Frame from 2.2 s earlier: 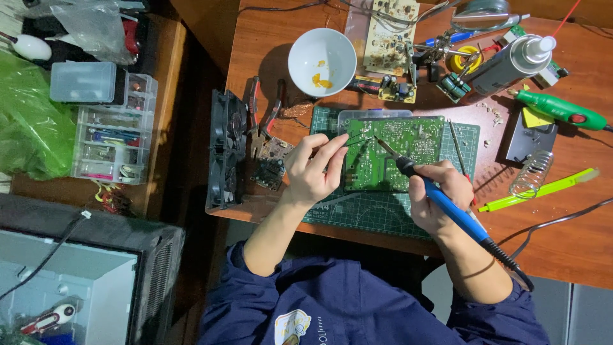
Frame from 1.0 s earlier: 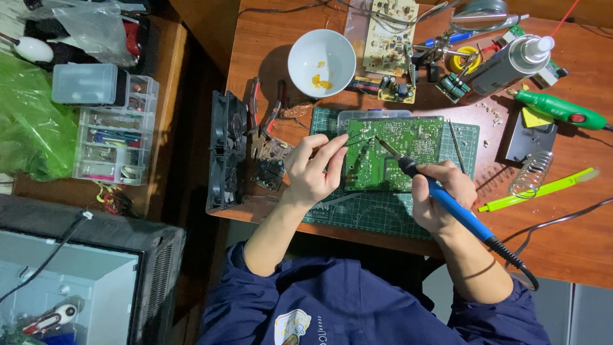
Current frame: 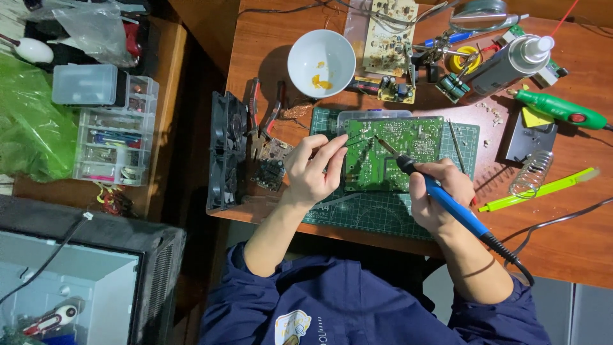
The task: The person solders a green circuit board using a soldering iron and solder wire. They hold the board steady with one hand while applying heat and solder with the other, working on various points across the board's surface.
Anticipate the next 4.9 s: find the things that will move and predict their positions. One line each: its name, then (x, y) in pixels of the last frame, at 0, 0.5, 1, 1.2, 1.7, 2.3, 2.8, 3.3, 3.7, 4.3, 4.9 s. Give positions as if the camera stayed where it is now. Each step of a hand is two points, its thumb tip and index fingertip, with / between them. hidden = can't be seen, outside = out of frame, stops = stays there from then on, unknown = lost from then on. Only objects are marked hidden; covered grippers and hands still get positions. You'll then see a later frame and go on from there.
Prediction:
blue-handled soldering iron: (442, 196) (442, 195) (442, 197) (445, 197) (452, 207) (487, 224) (485, 224) (485, 225) (486, 222) (488, 223) (480, 220)
thin solder wire: (356, 142) (357, 142) (357, 142) (358, 142) (370, 151) (398, 204) (410, 206) stops
left hand: (342, 147)/(347, 138) (343, 146)/(347, 137) (343, 147)/(348, 138) (343, 147)/(348, 138) (357, 151)/(364, 142) (391, 205)/(390, 202) (394, 210)/(401, 207) (392, 214)/(408, 206) (390, 212)/(401, 204) (392, 207)/(401, 204) (393, 208)/(400, 206)
right hand: (417, 172)/(414, 165) (417, 171)/(414, 165) (418, 172)/(414, 166) (419, 173)/(415, 167) (429, 184)/(424, 179) (452, 195)/(447, 191) (455, 198)/(446, 192) (455, 197)/(446, 190) (455, 193)/(446, 188) (455, 191)/(446, 189) (451, 190)/(442, 187)

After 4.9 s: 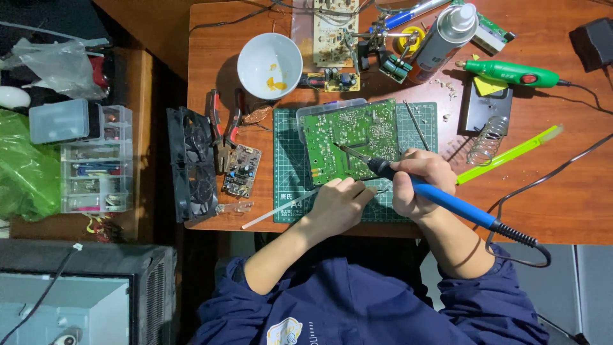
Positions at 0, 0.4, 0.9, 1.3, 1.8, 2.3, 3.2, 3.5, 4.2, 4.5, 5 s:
blue-handled soldering iron: (431, 193) (436, 192) (427, 177) (418, 170) (409, 169) (409, 172) stops
thin solder wire: (380, 192) (363, 181) (317, 140) stops
left hand: (364, 195)/(371, 192) (349, 189)/(348, 190) (312, 146)/(315, 145) (307, 144)/(311, 143) stops
right hand: (399, 168)/(393, 167) (408, 166)/(402, 164) (405, 155)/(401, 151) (390, 149)/(389, 147) (382, 149)/(379, 148) stops

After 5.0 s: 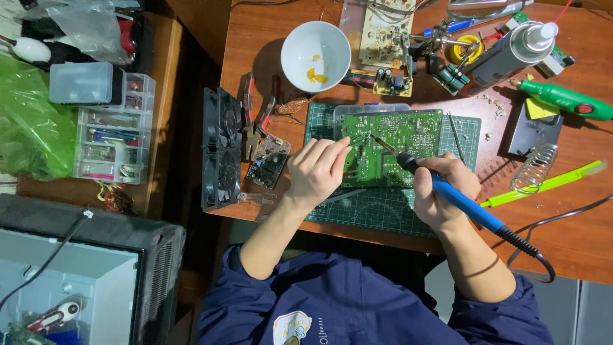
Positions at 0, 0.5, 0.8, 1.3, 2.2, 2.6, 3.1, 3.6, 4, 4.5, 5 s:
blue-handled soldering iron: (447, 192) (447, 192) (447, 193) (445, 193) (441, 196) stops
right hand: (422, 164)/(418, 162) (420, 166)/(416, 163) (420, 165)/(415, 162) (419, 167)/(415, 163) stops

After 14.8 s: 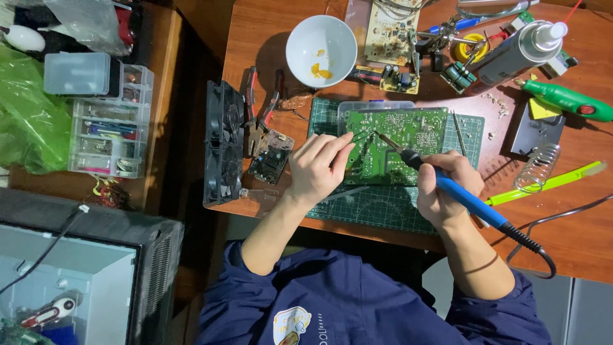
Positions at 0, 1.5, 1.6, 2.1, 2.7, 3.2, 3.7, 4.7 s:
blue-handled soldering iron: (454, 190) (439, 200) (436, 203) (429, 205) (436, 205) (435, 201) (438, 201) (441, 203)
right hand: (426, 161)/(422, 158) (415, 175)/(412, 170) (413, 173)/(411, 172) (404, 176)/(403, 172) (413, 175)/(409, 174) (411, 173)/(408, 170) (415, 170)/(410, 168) (418, 168)/(413, 166)

